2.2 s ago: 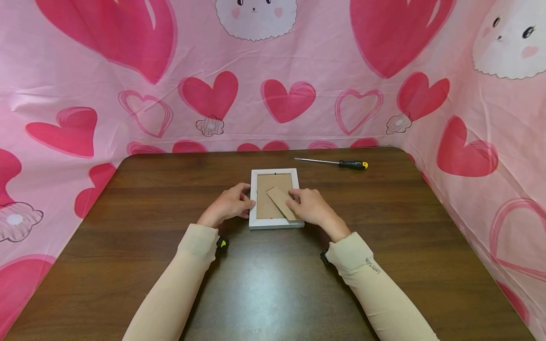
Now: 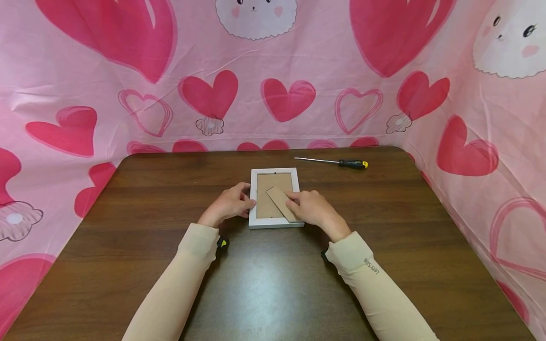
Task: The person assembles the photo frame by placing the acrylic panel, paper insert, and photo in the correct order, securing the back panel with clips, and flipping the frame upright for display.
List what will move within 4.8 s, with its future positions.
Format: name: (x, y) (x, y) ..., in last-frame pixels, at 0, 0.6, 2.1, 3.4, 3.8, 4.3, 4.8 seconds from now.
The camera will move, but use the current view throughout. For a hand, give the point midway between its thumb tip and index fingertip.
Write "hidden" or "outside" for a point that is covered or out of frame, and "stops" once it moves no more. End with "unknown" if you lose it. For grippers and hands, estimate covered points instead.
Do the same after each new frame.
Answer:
screwdriver with black and yellow handle: (336, 162) (336, 162) (331, 163) (316, 176) stops
right hand: (284, 197) (285, 198) (343, 165) (323, 180) (321, 180) stops

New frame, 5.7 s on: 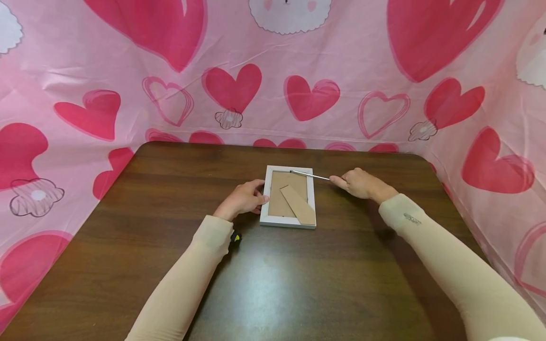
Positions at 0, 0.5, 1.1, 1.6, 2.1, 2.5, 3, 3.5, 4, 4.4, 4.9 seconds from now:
screwdriver with black and yellow handle: (330, 179) (330, 177) (331, 178) (331, 180) (328, 180) (328, 181) (329, 185) (330, 191) (329, 193) (334, 191) (325, 187)
right hand: (337, 186) (337, 184) (338, 180) (342, 187) (333, 181) (334, 185) (338, 190) (342, 195) (340, 197) (340, 197) (330, 192)

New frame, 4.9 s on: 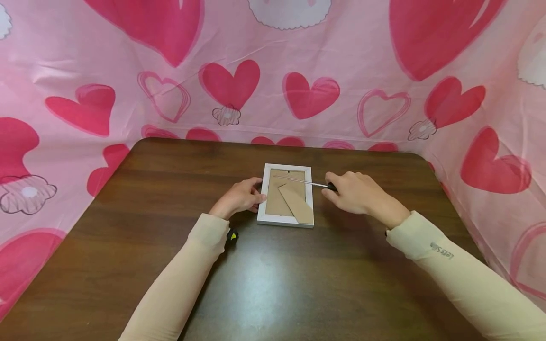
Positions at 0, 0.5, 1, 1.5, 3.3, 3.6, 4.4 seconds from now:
screwdriver with black and yellow handle: (323, 186) (313, 186) (311, 190) (307, 187) hidden (272, 168) (283, 168)
right hand: (329, 191) (318, 190) (317, 195) (314, 189) (258, 147) (270, 152) (289, 159)

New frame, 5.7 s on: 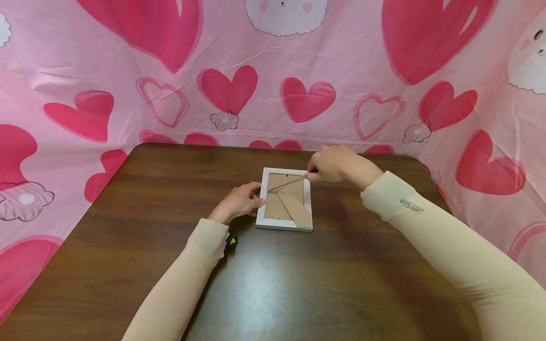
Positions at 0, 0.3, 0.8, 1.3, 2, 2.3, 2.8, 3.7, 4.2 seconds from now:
screwdriver with black and yellow handle: (305, 178) (308, 181) (310, 187) (311, 193) (311, 195) (316, 189) (315, 194) (312, 198) (324, 202)
right hand: (308, 178) (311, 182) (316, 192) (316, 200) (318, 202) (322, 196) (322, 201) (319, 207) (334, 208)

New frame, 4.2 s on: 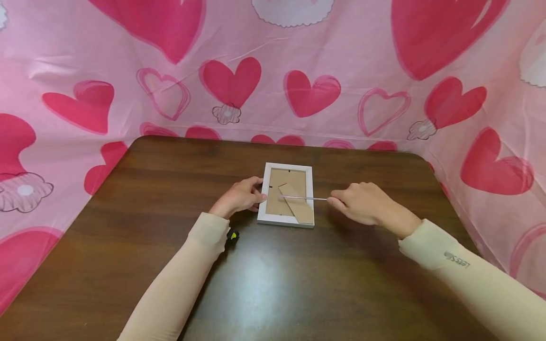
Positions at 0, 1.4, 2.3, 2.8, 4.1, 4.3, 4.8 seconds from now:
screwdriver with black and yellow handle: (328, 199) (336, 214) (334, 217) (333, 217) (329, 219) stops
right hand: (337, 205) (340, 221) (344, 223) (344, 224) (332, 227) stops

